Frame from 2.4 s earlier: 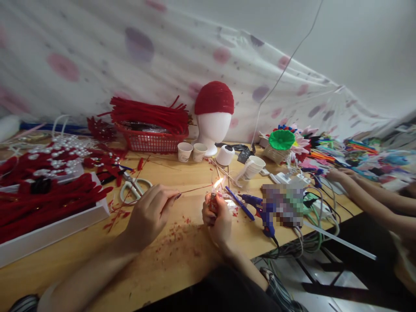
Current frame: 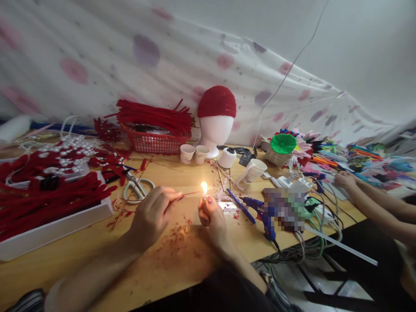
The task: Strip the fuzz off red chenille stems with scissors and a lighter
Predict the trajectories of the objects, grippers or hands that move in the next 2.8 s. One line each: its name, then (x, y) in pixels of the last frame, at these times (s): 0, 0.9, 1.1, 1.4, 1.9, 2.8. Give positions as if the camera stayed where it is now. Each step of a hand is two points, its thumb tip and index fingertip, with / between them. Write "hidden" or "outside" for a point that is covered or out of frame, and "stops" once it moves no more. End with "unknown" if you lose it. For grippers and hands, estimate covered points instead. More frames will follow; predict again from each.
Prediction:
thin stripped red chenille stem: (190, 193) (195, 191) (195, 186) (191, 180) (183, 178) (191, 186)
small red lighter: (205, 206) (215, 205) (211, 205) (199, 206) (205, 202) (209, 201)
left hand: (175, 198)/(182, 197) (177, 197)/(183, 192) (173, 194)/(182, 187) (174, 190)/(176, 186) (170, 190)/(179, 188) (176, 196)/(181, 198)
right hand: (205, 198)/(198, 212) (216, 195)/(209, 212) (210, 197)/(205, 211) (195, 203)/(195, 210) (204, 198)/(201, 208) (208, 196)/(211, 204)

